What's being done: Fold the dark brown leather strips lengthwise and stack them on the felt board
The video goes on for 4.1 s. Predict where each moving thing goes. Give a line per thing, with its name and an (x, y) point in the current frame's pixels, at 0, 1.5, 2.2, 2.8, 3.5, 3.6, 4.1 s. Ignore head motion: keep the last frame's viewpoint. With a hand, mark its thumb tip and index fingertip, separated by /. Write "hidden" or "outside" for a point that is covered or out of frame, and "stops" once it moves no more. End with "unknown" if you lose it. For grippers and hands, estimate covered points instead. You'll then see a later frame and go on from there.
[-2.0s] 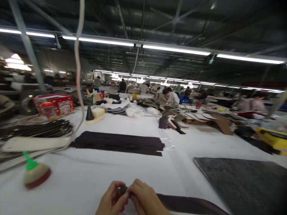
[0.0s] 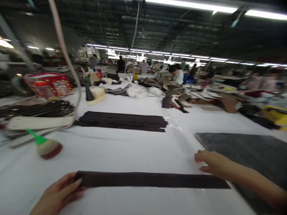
dark brown leather strip: hidden (129, 175) (130, 176) (129, 175) (133, 174) (135, 175) (140, 175)
right hand: (203, 172)/(200, 167) (93, 176)/(83, 178) (95, 177)/(83, 180) (95, 181)/(82, 179) (98, 177)/(87, 174) (100, 177)/(90, 180) (103, 180)/(95, 184)

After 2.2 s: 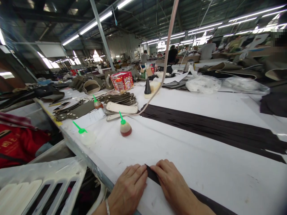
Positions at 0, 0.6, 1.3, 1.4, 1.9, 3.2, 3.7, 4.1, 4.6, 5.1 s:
dark brown leather strip: (215, 207) (213, 205) (222, 209) (226, 212) outside outside outside outside outside outside
left hand: (143, 182)/(149, 172) (142, 181)/(149, 172) (140, 180)/(150, 174) (140, 181)/(151, 176) (141, 179)/(156, 173) (159, 185)/(174, 183) (184, 209)/(198, 199) (184, 210)/(206, 204) (164, 187)/(181, 181) outside/(214, 211)
right hand: (160, 174)/(150, 170) (160, 178)/(148, 168) (163, 176)/(152, 166) (164, 176)/(155, 174) (169, 183)/(161, 182) (210, 211)/(197, 207) outside outside outside outside

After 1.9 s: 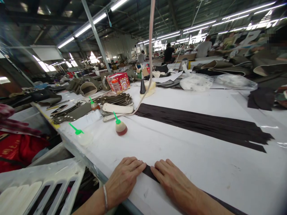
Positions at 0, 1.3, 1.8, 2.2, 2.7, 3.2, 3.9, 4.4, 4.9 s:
dark brown leather strip: (217, 202) outside outside outside outside (204, 208) (203, 206) (201, 198) (197, 194)
left hand: (134, 173)/(148, 167) (149, 177)/(163, 174) (171, 196)/(184, 187) (171, 197)/(191, 191) (154, 178)/(170, 173) (184, 210)/(198, 197) (184, 207)/(200, 197) (205, 214)/(213, 206) outside
right hand: (160, 175)/(152, 175) (195, 197)/(184, 194) (206, 208)/(199, 207) outside outside outside outside outside outside

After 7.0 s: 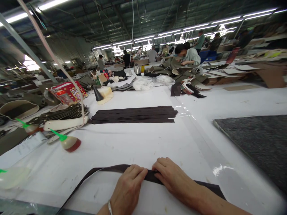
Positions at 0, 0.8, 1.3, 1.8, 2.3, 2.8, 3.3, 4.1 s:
dark brown leather strip: (126, 170) (125, 170) (128, 169) (131, 170) (138, 172) (140, 173) (140, 173) (140, 176)
left hand: (140, 178)/(150, 171) (138, 182)/(154, 169) (138, 183)/(160, 171) (138, 182)/(161, 172) (169, 191)/(184, 179) (168, 190)/(187, 180) (174, 190)/(196, 188) (169, 190)/(188, 180)
right hand: (159, 174)/(154, 174) (167, 178)/(162, 178) (178, 181)/(174, 181) (195, 186)/(188, 186) (198, 188)/(195, 190) (214, 194)/(207, 192) (211, 188)/(206, 189) (213, 186)/(208, 188)

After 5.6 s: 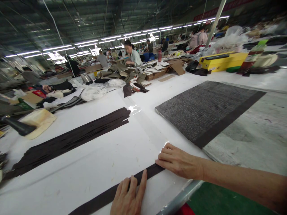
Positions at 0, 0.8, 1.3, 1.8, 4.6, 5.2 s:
dark brown leather strip: (96, 202) (97, 203) (97, 204) (89, 209) (87, 135) (84, 135)
left hand: (133, 189)/(144, 172) (136, 187)/(145, 170) (138, 187)/(146, 169) (140, 190)/(146, 170) (31, 158)/(38, 150) (27, 160)/(34, 148)
right hand: (162, 164)/(158, 164) (169, 165)/(159, 162) (180, 157)/(162, 155) (180, 167)/(160, 163) (133, 114)/(122, 116) (115, 119)/(108, 118)

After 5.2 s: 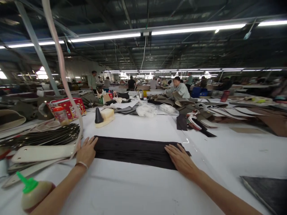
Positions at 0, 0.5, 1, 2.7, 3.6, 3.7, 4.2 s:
right hand: (172, 156)/(164, 149) (216, 185)/(205, 175) unknown

